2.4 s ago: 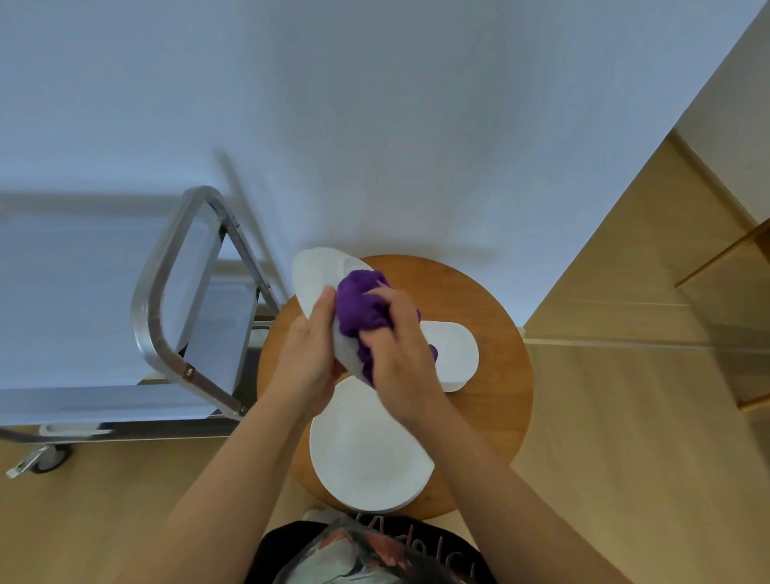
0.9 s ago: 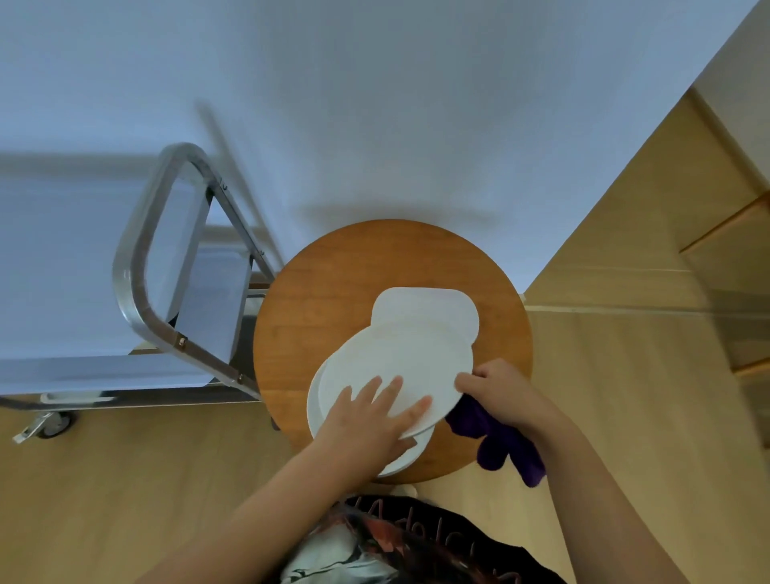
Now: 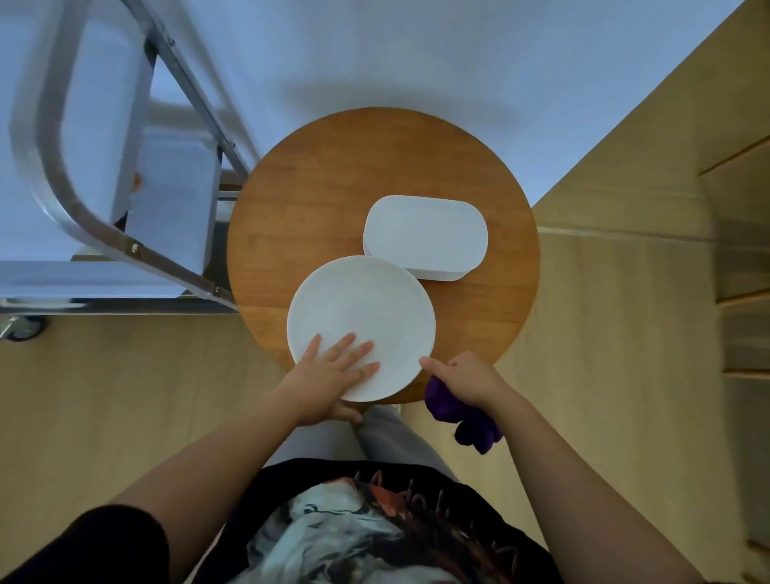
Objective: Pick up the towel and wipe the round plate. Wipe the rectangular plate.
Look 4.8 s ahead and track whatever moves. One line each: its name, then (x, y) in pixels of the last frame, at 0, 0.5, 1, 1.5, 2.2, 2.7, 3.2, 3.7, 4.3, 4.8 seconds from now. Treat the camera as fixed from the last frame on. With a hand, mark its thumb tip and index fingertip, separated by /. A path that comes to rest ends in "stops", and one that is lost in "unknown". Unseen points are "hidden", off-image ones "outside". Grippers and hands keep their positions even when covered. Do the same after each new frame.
purple towel: (462, 415) (455, 378) (420, 381) (340, 293) (353, 254) (426, 282) (451, 277) (461, 280) (497, 224) (464, 199)
white round plate: (361, 326) (362, 326) (342, 313) (267, 218) (267, 186) stops
stack of white round plates: (361, 334) (359, 326) (335, 306) (262, 216) (271, 195) (278, 202) stops
white rectangular plate: (426, 235) (426, 235) (426, 235) (426, 235) (426, 235) (426, 235) (423, 233) (425, 215) (429, 222) (432, 210)
left hand: (362, 410)/(378, 355) (305, 315)/(316, 312) (291, 304)/(302, 296) (212, 207)/(227, 200) (228, 206)/(231, 216) (374, 241)/(356, 242) (370, 235)/(359, 248) (379, 216)/(377, 210) (379, 194)/(406, 197) (388, 185)/(413, 182)
right hand: (419, 354)/(447, 387) (412, 329)/(422, 321) (393, 345)/(392, 329) (317, 253)/(320, 244) (338, 212)/(346, 205) (436, 245)/(436, 241) (456, 244)/(456, 240) (473, 235)/(484, 251) (504, 215)/(509, 200) (437, 195)/(472, 171)

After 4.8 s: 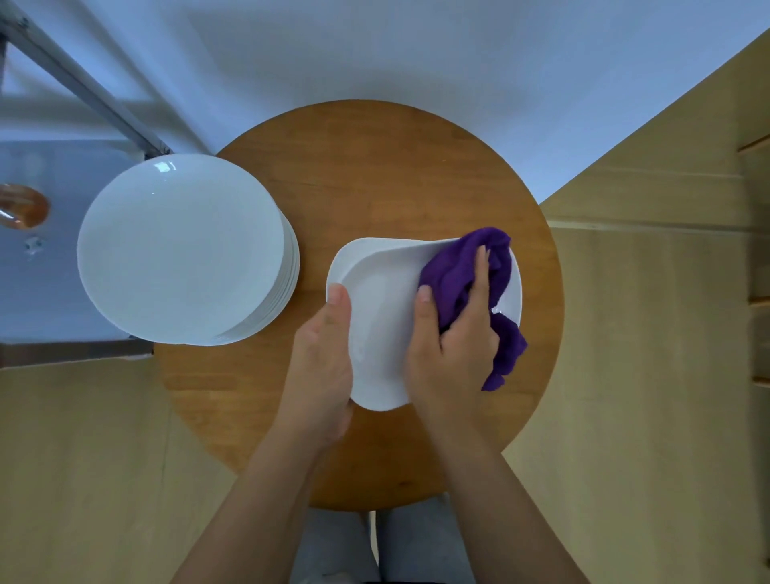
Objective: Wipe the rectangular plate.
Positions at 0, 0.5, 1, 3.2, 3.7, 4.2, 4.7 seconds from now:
purple towel: (467, 283) (399, 354) (441, 396) (470, 417) (462, 356) (452, 279) (453, 290)
white rectangular plate: (415, 323) (421, 334) (369, 386) (423, 350) (437, 389) (395, 370) (371, 369)
left hand: (338, 291)/(381, 280) (289, 301)/(367, 298) (262, 306)/(314, 285) (358, 336)/(297, 218) (343, 353)/(378, 294) (367, 378)/(391, 296) (330, 408)/(371, 307)
right hand: (425, 280)/(480, 235) (327, 389)/(316, 325) (431, 436)/(404, 412) (415, 366)/(409, 373) unknown

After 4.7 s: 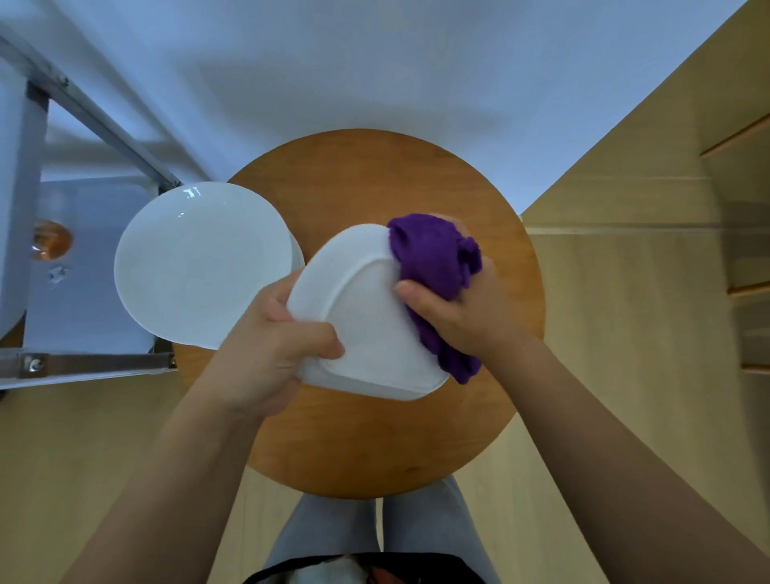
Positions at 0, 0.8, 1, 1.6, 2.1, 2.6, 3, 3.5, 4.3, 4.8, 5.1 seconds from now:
purple towel: (436, 271) (497, 300) (474, 287) (399, 328) (464, 373) (479, 365) (467, 340) (455, 334) (471, 339) (512, 276) (496, 265)
white rectangular plate: (375, 313) (421, 333) (407, 326) (367, 232) (411, 294) (372, 351) (373, 404) stops
white rectangular plate: (405, 285) (405, 285) (405, 285) (405, 285) (405, 285) (405, 285) (405, 285) (405, 285) (404, 281) (429, 295) (436, 299)
left hand: (346, 355)/(372, 278) (327, 275)/(394, 278) (370, 298)/(402, 297) (368, 263)/(392, 254) (422, 365)/(402, 302) (306, 361)/(302, 345) (316, 379)/(324, 368) (328, 298)/(322, 310) (342, 278)/(343, 273) (337, 266)/(367, 265) (361, 271)/(384, 263)
right hand: (396, 274)/(415, 231) (464, 255)/(469, 253) (434, 236)/(449, 227) (393, 331)/(370, 324) (456, 310)/(465, 289) (482, 314)/(488, 323) (457, 310)/(463, 314) (459, 300)/(455, 305) (492, 302)/(474, 309) (485, 277)/(518, 246) (455, 254)/(501, 220)

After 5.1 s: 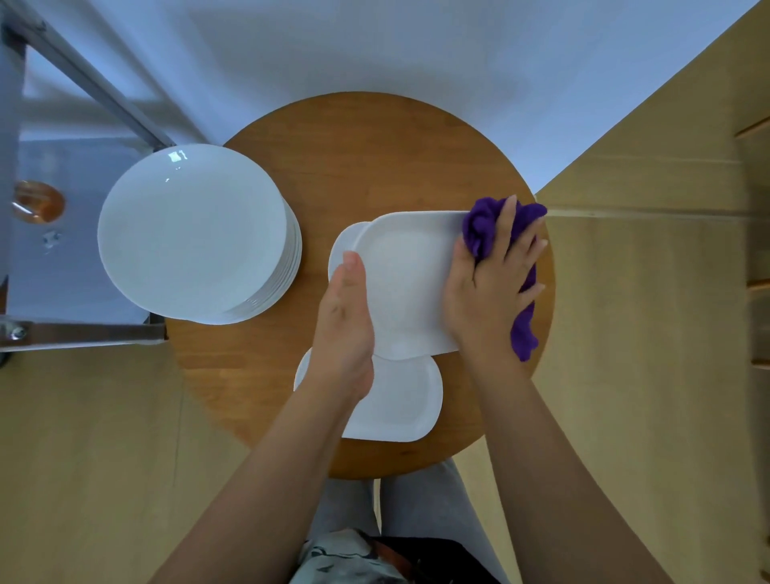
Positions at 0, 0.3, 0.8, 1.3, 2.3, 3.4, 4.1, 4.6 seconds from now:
purple towel: (505, 247) (472, 266) (414, 265) (417, 307) (420, 308) (417, 353) (441, 384) (462, 378)
white rectangular plate: (433, 283) (423, 286) (421, 283) (403, 277) (374, 269) (414, 332) (348, 415) (360, 385)
left hand: (354, 248)/(383, 239) (348, 247)/(378, 231) (309, 246)/(369, 242) (287, 223)/(328, 234) (331, 272)/(331, 260) (360, 319)/(379, 298) (304, 365)/(345, 352) (331, 362)/(359, 342)
right hand: (461, 233)/(514, 197) (383, 240)/(435, 189) (338, 291)/(331, 237) (383, 425)/(365, 375) (402, 358)/(383, 332) (410, 399)/(394, 377) (458, 421)/(395, 348) (446, 367)/(451, 360)

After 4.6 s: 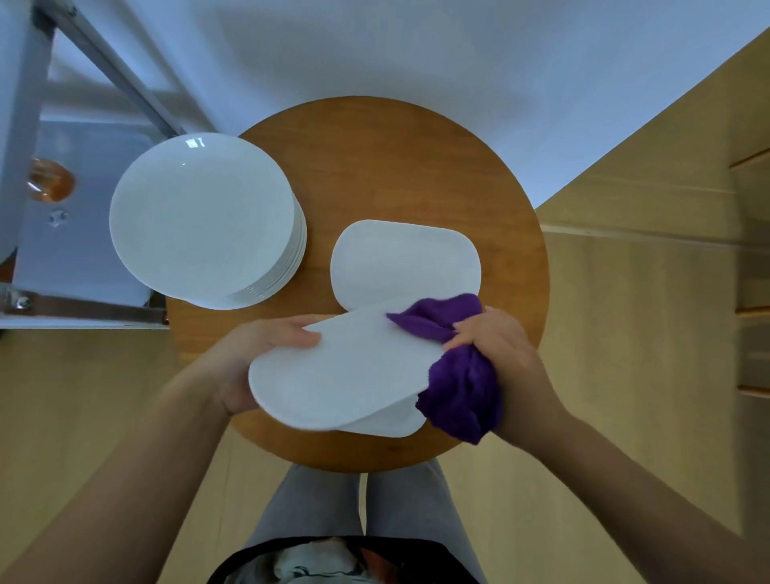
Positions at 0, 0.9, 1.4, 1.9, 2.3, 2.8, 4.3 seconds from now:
purple towel: (455, 371) (454, 340) (388, 259) (415, 302) (490, 309) (475, 354) (457, 380)
white rectangular plate: (359, 365) (384, 316) (374, 323) (363, 289) (391, 286) (389, 333) (368, 381)
left hand: (329, 346)/(357, 331) (351, 285)/(381, 276) (358, 255)/(390, 247) (320, 242)/(377, 244) (332, 255)/(375, 244) (358, 272)/(344, 327) (310, 396)/(321, 366)
right hand: (440, 359)/(445, 354) (440, 330)/(468, 279) (356, 243)/(352, 221) (404, 319)/(418, 285) (478, 283)/(495, 272) (433, 364)/(473, 311) (443, 368)/(448, 345)

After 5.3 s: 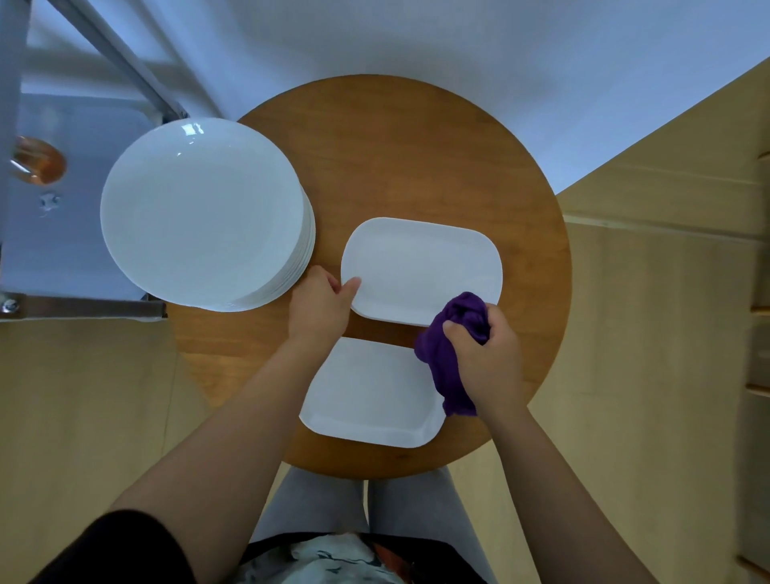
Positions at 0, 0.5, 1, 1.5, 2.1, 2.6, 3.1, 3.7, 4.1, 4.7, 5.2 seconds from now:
purple towel: (452, 349) (460, 345) (539, 333) (531, 254) (380, 297) (425, 379) (709, 534) (590, 510) (624, 318) (565, 356) (532, 363)
white rectangular plate: (421, 271) (421, 258) (437, 270) (476, 307) (470, 313) (497, 362) hidden hidden hidden hidden hidden
left hand: (355, 274)/(337, 285) (349, 256)/(343, 259) (358, 221)/(384, 227) (363, 242)/(401, 246) (323, 254)/(375, 254) (322, 218)/(360, 243) unknown
right hand: (444, 319)/(458, 305) (461, 310)/(476, 293) (577, 286)/(569, 271) (484, 266)/(562, 212) (344, 327)/(340, 261) (445, 412)/(402, 363) unknown

